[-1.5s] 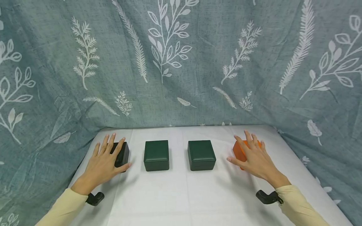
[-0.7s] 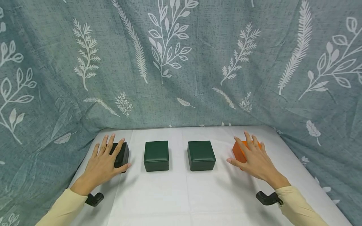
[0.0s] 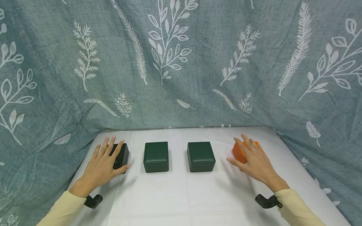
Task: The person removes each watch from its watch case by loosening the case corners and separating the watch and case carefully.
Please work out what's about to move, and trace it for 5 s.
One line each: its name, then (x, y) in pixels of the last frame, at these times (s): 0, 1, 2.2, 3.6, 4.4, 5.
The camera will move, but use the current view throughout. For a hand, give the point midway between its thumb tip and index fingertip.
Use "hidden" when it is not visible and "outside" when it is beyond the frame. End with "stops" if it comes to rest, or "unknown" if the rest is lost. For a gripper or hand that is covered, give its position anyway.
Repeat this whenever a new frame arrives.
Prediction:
left hand: (132, 151) (117, 149) (107, 150) (110, 156) (111, 160) (111, 159)
right hand: (234, 147) (218, 161) (192, 167) (152, 172) (136, 170) (125, 168)

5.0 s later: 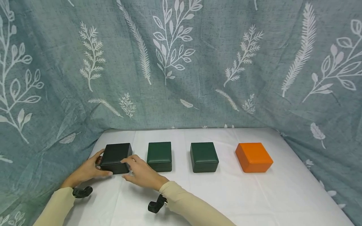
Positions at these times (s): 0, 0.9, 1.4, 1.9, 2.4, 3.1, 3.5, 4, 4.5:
right hand: (128, 166) (127, 159) (125, 156) (125, 155) (125, 156) (124, 154) (124, 152) (125, 150) (125, 147)

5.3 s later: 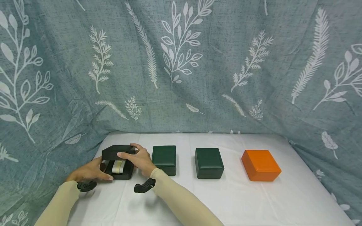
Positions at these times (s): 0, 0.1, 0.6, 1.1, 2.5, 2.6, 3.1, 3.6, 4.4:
right hand: (130, 147) (131, 146) (132, 143) (134, 139) (137, 140) (138, 140) (139, 142) (137, 147) (132, 159)

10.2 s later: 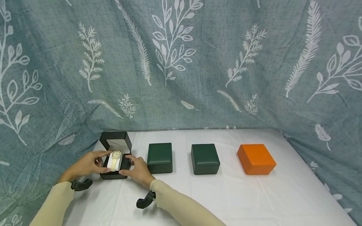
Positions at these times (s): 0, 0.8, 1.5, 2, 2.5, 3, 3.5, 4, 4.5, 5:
gold wristwatch: (115, 159) (114, 160) (116, 162) (116, 162) (117, 161) (118, 160) (119, 160) (119, 162) (121, 163) (123, 164)
right hand: (129, 162) (124, 161) (120, 160) (120, 160) (119, 159) (122, 158) (122, 160) (123, 162) (124, 162) (125, 164)

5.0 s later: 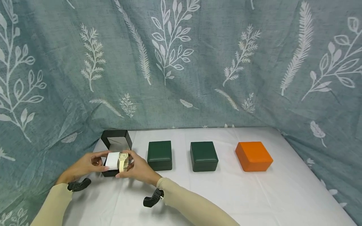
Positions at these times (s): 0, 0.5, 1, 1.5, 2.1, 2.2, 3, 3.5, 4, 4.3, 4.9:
gold wristwatch: (123, 161) (123, 164) (123, 169) (121, 174) (119, 175) (119, 176) (119, 181) (119, 184) (116, 186) (117, 187) (116, 189)
right hand: (126, 161) (126, 164) (125, 170) (124, 173) (123, 175) (123, 175) (122, 181) (119, 186) (118, 191) (120, 186) (120, 186)

